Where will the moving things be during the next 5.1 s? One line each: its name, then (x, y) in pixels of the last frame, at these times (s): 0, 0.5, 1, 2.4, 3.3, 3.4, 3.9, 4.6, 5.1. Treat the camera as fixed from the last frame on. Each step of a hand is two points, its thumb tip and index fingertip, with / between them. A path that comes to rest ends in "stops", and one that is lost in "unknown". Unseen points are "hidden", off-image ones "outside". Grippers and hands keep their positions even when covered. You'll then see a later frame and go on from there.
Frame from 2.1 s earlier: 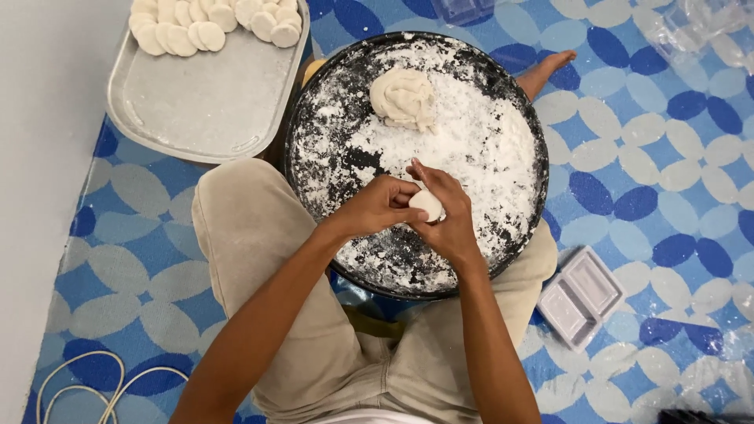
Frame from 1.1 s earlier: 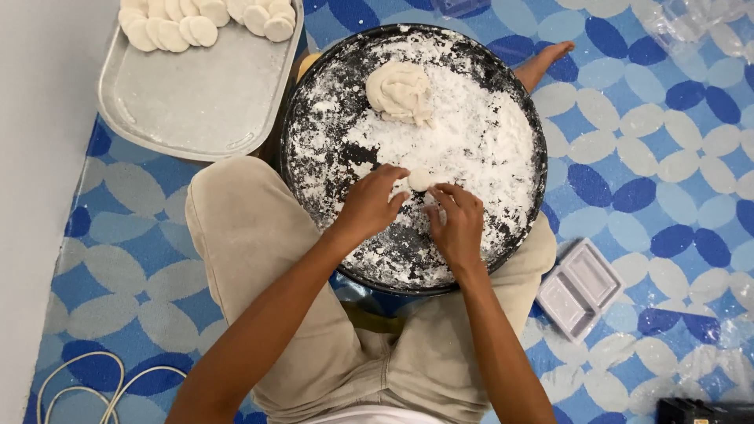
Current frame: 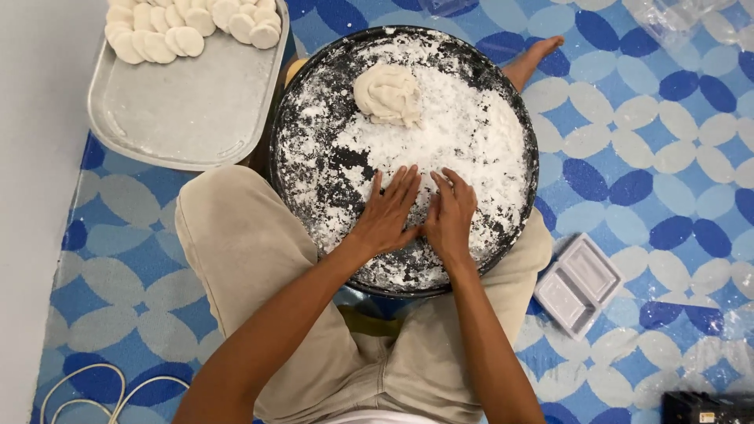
small white dough disc: hidden (410, 182) (411, 185) (427, 196) (430, 195) (430, 196) (425, 195) stops
left hand: (424, 225)/(422, 176) (405, 206)/(401, 172) (401, 200)/(404, 177) (423, 193)/(425, 186) (423, 192)/(428, 184) (422, 191)/(425, 183) (419, 188)/(423, 183) (422, 191)/(427, 181) (413, 195)/(416, 181)
right hand: (435, 197)/(432, 173) (408, 195)/(420, 175) (413, 196)/(421, 174) (430, 206)/(435, 199) (437, 197)/(442, 187) (435, 201)/(440, 189) (412, 206)/(433, 173) (415, 206)/(434, 175) (429, 199)/(435, 178)

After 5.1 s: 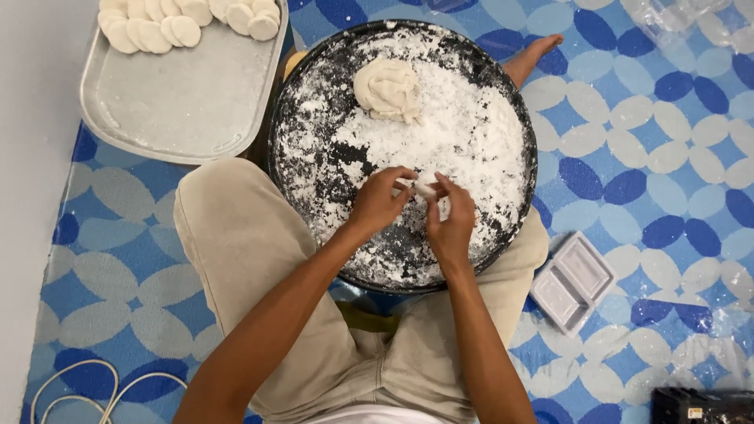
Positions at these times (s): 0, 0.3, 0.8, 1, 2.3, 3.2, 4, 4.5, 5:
small white dough disc: (424, 190) (423, 194) (428, 196) (428, 191) (426, 194) (450, 169) (464, 164) stops
left hand: (413, 192)/(417, 177) (412, 204)/(420, 194) (421, 194)/(428, 186) (416, 187)/(422, 184) (422, 188)/(425, 184) (410, 184)/(415, 176) (411, 191)/(417, 183) (413, 198)/(418, 191) (415, 194)/(421, 188)
right hand: (429, 196)/(435, 175) (424, 202)/(436, 181) (423, 202)/(430, 191) (431, 197)/(435, 186) (436, 200)/(440, 179) (450, 186)/(451, 176) (452, 174)/(480, 155) (457, 175)/(497, 157) (422, 195)/(458, 157)

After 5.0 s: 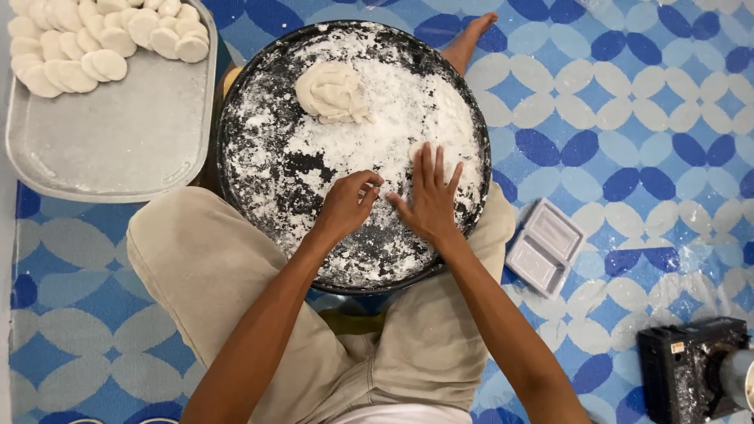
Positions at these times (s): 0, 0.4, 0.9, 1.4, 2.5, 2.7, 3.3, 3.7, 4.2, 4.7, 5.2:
right hand: (384, 191)/(413, 148) (380, 191)/(403, 145) (400, 167)/(425, 140) (384, 193)/(404, 151) (390, 189)/(416, 153) (390, 187)/(417, 152) (383, 188)/(406, 153) (381, 199)/(400, 155) (371, 204)/(389, 162) (396, 190)/(430, 161) (386, 187)/(414, 152)

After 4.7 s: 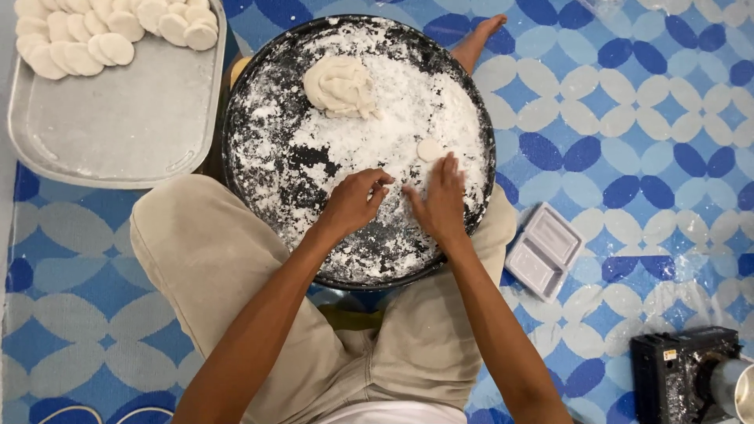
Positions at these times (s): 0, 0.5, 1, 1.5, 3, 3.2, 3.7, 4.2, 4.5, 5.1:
small white dough disc: (430, 150) (428, 151) (438, 151) (447, 151) hidden (421, 151) (423, 151) (423, 151) (419, 158) (404, 157)
left hand: (385, 190)/(391, 183) (383, 194)/(389, 186) (382, 190)/(390, 182) (384, 188)/(391, 181) (379, 190)/(387, 182) (378, 189)/(387, 182) (379, 191)/(386, 182) (381, 188)/(389, 181) (380, 188)/(387, 181) (353, 160)/(360, 153)
right hand: (400, 188)/(436, 160) (390, 185)/(420, 151) (411, 167)/(421, 142) (439, 149)/(445, 140) (386, 182)/(406, 146) (387, 185)/(397, 149) (373, 200)/(386, 159) (375, 198)/(393, 160) (375, 195)/(396, 156) (378, 166)/(386, 136)

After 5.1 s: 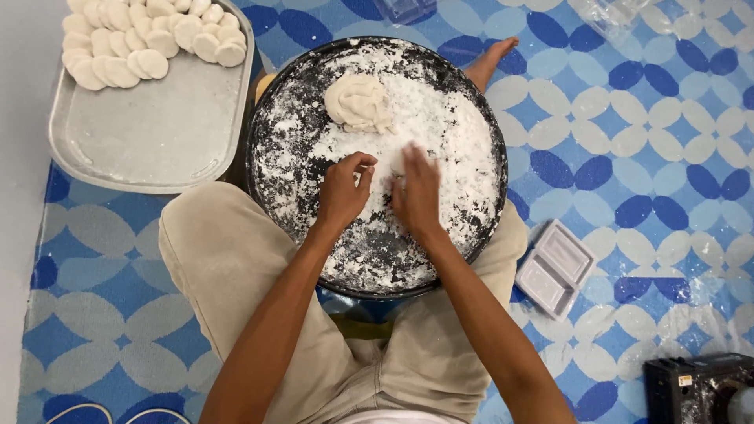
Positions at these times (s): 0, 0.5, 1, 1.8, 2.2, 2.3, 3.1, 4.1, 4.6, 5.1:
small white dough disc: (417, 170) (406, 168) (375, 181) (303, 160) (224, 105) (200, 93) (131, 57) (149, 62) stops
left hand: (368, 172)/(375, 165) (365, 171)/(372, 165) (372, 175)/(373, 173) (295, 160)/(298, 157) (221, 103)/(221, 102) (193, 90)/(193, 89) (176, 73)/(154, 55) (344, 139)/(356, 71) (364, 133)/(366, 77) (363, 131)/(361, 82)
right hand: (392, 178)/(401, 150) (400, 169)/(407, 160) (382, 185)/(380, 167) (311, 167)/(316, 156) (233, 102)/(238, 89) (217, 100)/(222, 96) (219, 91)/(215, 87) (359, 128)/(361, 67) (375, 124)/(374, 93) (380, 124)/(379, 110)

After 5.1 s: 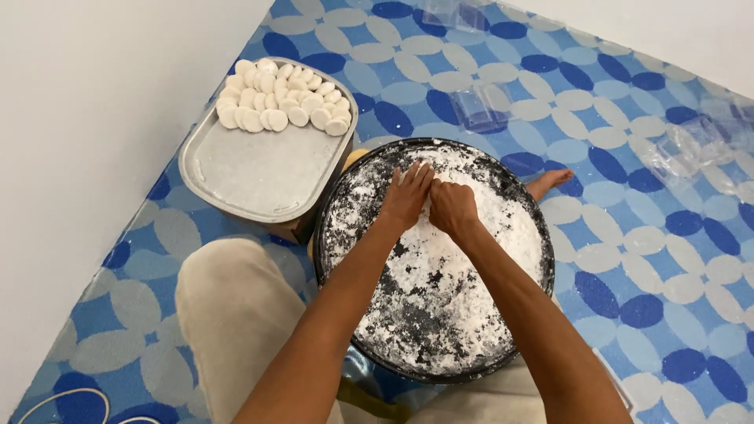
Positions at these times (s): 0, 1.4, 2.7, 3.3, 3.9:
left hand: (421, 211)/(432, 171) (424, 201)/(436, 177) (428, 220)/(440, 174) (450, 204)/(437, 173) (459, 212)/(437, 171)
right hand: (438, 209)/(441, 197) (440, 234)/(442, 239) (432, 208)/(455, 226) (431, 229)/(435, 241) (431, 300)/(431, 273)

